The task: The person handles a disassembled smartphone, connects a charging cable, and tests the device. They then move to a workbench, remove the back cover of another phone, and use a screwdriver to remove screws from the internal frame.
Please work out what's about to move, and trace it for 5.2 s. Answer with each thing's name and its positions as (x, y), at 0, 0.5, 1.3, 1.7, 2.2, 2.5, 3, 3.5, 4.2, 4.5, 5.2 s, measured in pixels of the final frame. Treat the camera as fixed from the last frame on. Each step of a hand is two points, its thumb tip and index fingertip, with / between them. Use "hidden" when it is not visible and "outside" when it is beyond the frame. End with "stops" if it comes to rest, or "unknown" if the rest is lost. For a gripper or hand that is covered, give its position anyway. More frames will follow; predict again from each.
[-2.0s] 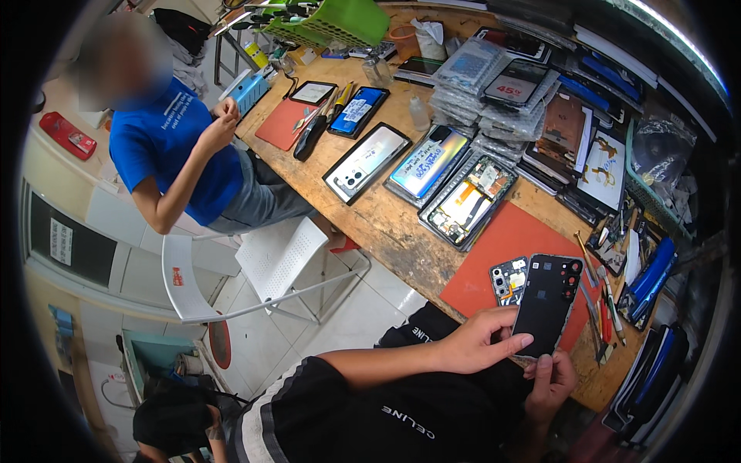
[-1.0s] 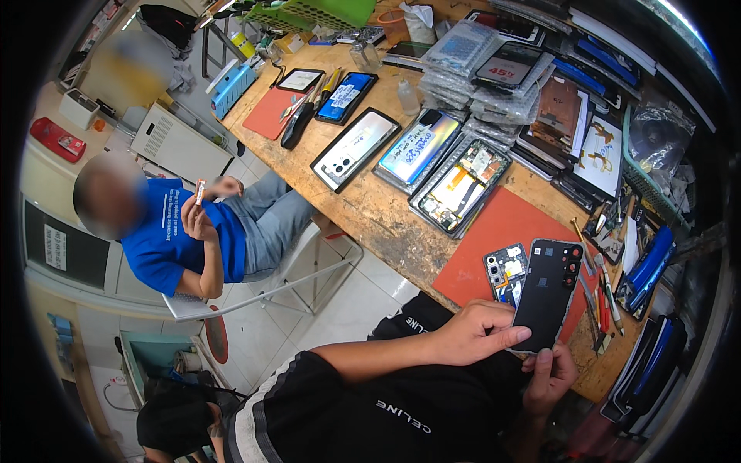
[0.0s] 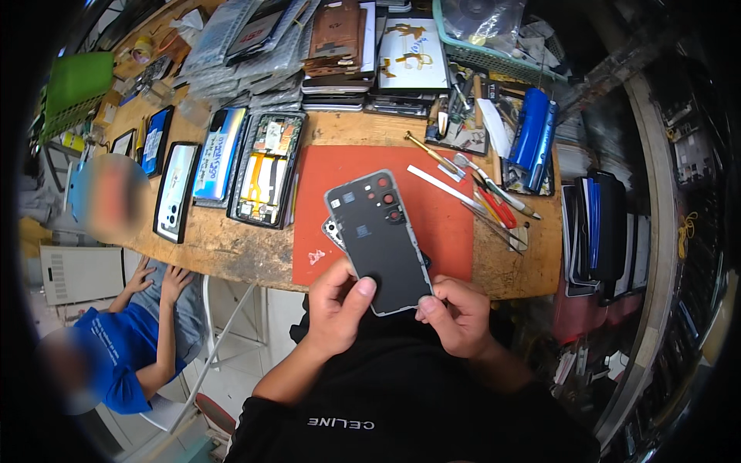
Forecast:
black phone back cover: (377, 243) (382, 257) (406, 279) (409, 268) (312, 293) (270, 297) (266, 295) (282, 303) (295, 253) (343, 228) (389, 243)
left hand: (366, 276)/(379, 281) (360, 277)/(352, 300) (364, 271)/(374, 274) (387, 263)/(388, 263) (294, 275)/(303, 274) (256, 274)/(265, 272) (257, 269)/(266, 267) (270, 280)/(276, 284) (291, 273)/(308, 259) (338, 244)/(354, 233) (196, 229)/(198, 228)
right hand: (424, 301)/(427, 311) (431, 280)/(425, 282) (438, 276)/(438, 282) (458, 263)/(451, 270) (361, 287)/(374, 295) (318, 288)/(329, 293) (314, 288)/(328, 291) (323, 311)/(327, 310) (362, 310)/(354, 298) (379, 307)/(385, 298) (424, 294)/(424, 285)

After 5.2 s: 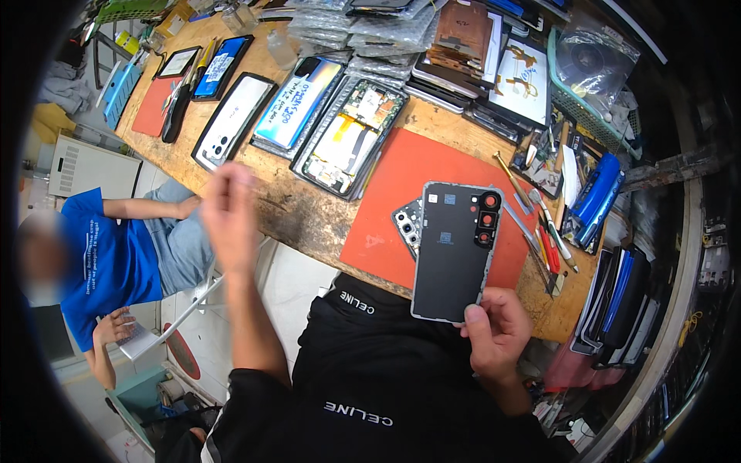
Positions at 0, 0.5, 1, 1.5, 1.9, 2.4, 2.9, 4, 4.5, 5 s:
black phone back cover: (455, 252) (399, 213) (367, 223) (523, 227) (518, 229) (507, 226) (390, 161) (375, 147) stops
opened phone with blue battery tab: (408, 227) (408, 227) (408, 227) (408, 227) (408, 227) (408, 227) (408, 227) (423, 233) (430, 236) (434, 249)
opened phone with orange flex cables: (350, 137) (350, 137) (350, 137) (355, 134) (289, 109) (283, 101) stops
blue electric tool with thin metal shaft: (594, 192) (594, 192) (594, 192) (594, 192) (594, 192) (594, 192) (594, 192) (602, 173) (615, 175) (529, 332)
left hand: (248, 171)/(249, 171) (231, 166)/(199, 139) (337, 255)/(351, 242) (367, 176)/(333, 125) (297, 150)/(257, 110) (307, 160)/(297, 136) (335, 199)/(328, 201) (443, 314)/(474, 276) (448, 322)/(479, 290) (420, 243)/(441, 220)
right hand: (467, 309)/(470, 301) (411, 277)/(414, 258) (383, 292)/(390, 268) (512, 279)/(518, 267) (506, 281)/(511, 270) (497, 280)/(504, 266) (436, 167)/(427, 163) (588, 178)/(630, 169) (602, 178)/(620, 179) (530, 321)/(526, 285)

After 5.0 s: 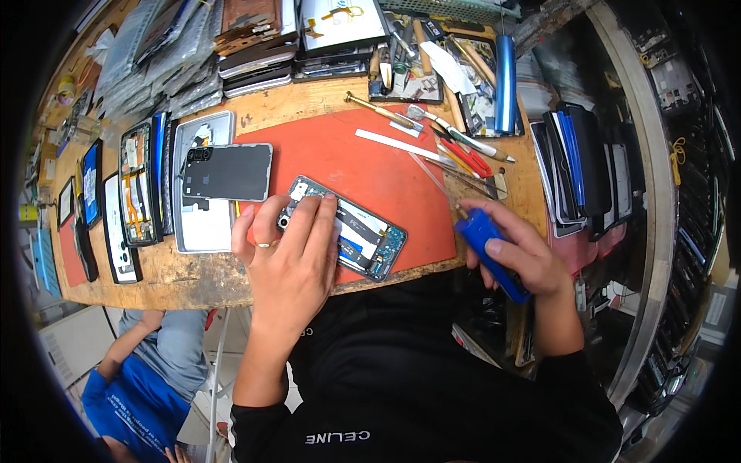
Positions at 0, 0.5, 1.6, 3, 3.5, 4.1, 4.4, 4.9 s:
blue electric tool with thin metal shaft: (494, 255) (497, 289) (489, 283) (459, 260) (447, 243) (486, 335) (494, 349) (487, 358)
left hand: (323, 232)/(328, 199) (320, 244)/(324, 206) (395, 281)/(395, 246) (397, 283)/(393, 241) (395, 281)/(390, 238) (348, 348)/(355, 345) (346, 369)/(354, 368) (330, 379)/(335, 385)
right hand: (487, 245)/(464, 207) (487, 293)/(460, 254) (483, 296)/(470, 257) (450, 271)/(435, 228) (439, 253)/(428, 213) (487, 350)/(447, 317) (500, 364)/(456, 333) (497, 368)/(455, 344)

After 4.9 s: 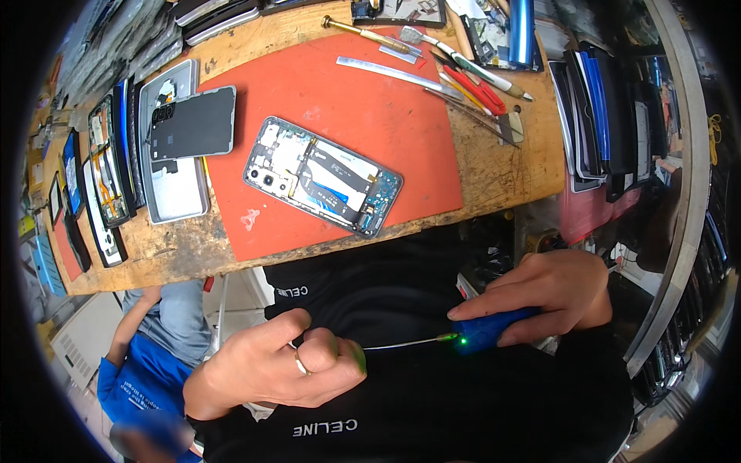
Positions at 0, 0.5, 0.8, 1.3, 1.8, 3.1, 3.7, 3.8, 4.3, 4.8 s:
blue electric tool with thin metal shaft: (494, 329) (499, 265) (492, 263) (471, 265) (476, 278) (464, 258) (431, 262) (424, 269) (466, 318) (478, 261)
left hand: (321, 350)/(325, 358) (330, 275)/(324, 273) (364, 251)/(353, 249) (359, 250)/(351, 248) (358, 266)/(355, 259) (299, 251)/(287, 258) (289, 241)/(276, 242) (281, 247)/(267, 248) (328, 336)/(325, 332) (297, 293)/(287, 286)
right hand: (505, 344)/(459, 315) (500, 283)/(474, 243) (490, 277)/(464, 242) (469, 281)/(446, 239) (477, 300)/(445, 253) (460, 271)/(435, 228) (426, 276)/(405, 229) (422, 285)/(399, 240) (469, 334)/(417, 301) (479, 278)/(449, 229)

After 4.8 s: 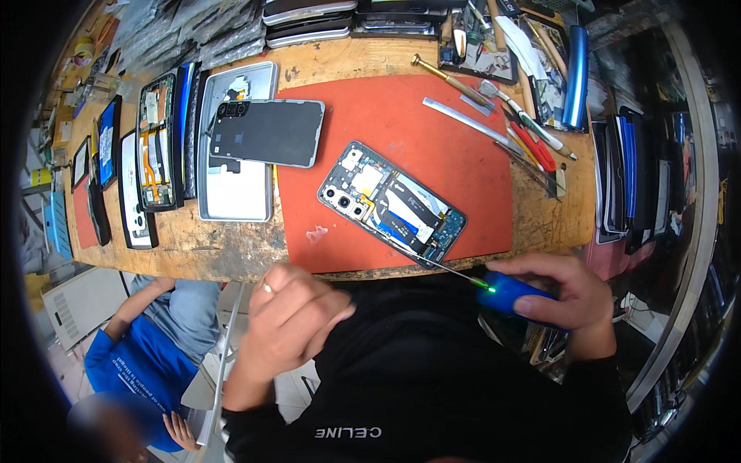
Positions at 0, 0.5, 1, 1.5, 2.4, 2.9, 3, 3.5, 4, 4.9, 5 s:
opened phone with blue battery tab: (391, 204) (391, 204) (391, 204) (391, 204) (391, 204) (401, 206) (404, 201) (414, 205) stops
blue electric tool with thin metal shaft: (519, 299) (487, 289) (470, 282) (450, 272) (507, 351) (480, 277) (489, 244) (517, 299) (522, 288) (518, 278) (517, 273)
left hand: (349, 312)/(345, 305) (379, 256)/(380, 246) (365, 243)/(364, 235) (353, 232)/(351, 225) (309, 328)/(294, 327) (325, 236)/(319, 240) (333, 263)/(332, 265) (448, 244)/(464, 226) (460, 222)/(477, 205) stops
right hand: (518, 314)/(497, 269) (483, 302)/(466, 257) (465, 294)/(450, 250) (443, 286)/(430, 238) (514, 368)/(476, 325) (495, 266)/(486, 207) (503, 228)/(488, 180) (513, 296)/(513, 253) (516, 293)/(518, 249) (511, 287)/(515, 242) (509, 283)/(513, 238)

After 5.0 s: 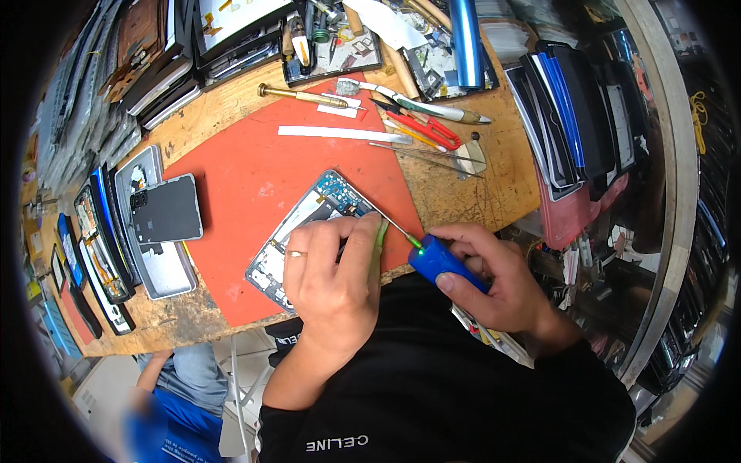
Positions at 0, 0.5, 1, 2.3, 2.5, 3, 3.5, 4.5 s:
opened phone with blue battery tab: (311, 237) (312, 239) (312, 239) (312, 239) (312, 239) (312, 239) (312, 239) (311, 263)
blue electric tool with thin metal shaft: (448, 271) (455, 263) (471, 359) (383, 362) (371, 358) (377, 369) (434, 371) (462, 262)
left hand: (368, 239)/(371, 217) (375, 255)/(371, 237) (311, 388)/(321, 390) (304, 317)/(289, 308) (299, 318)/(283, 309) (284, 318)/(266, 313) (175, 363)/(171, 362) (320, 270)/(319, 246)
right hand: (440, 284)/(435, 233) (450, 282)/(433, 233) (482, 373)/(432, 346) (378, 364)/(366, 321) (368, 360)/(356, 313) (371, 367)/(348, 322) (440, 398)/(380, 336) (460, 281)/(430, 229)

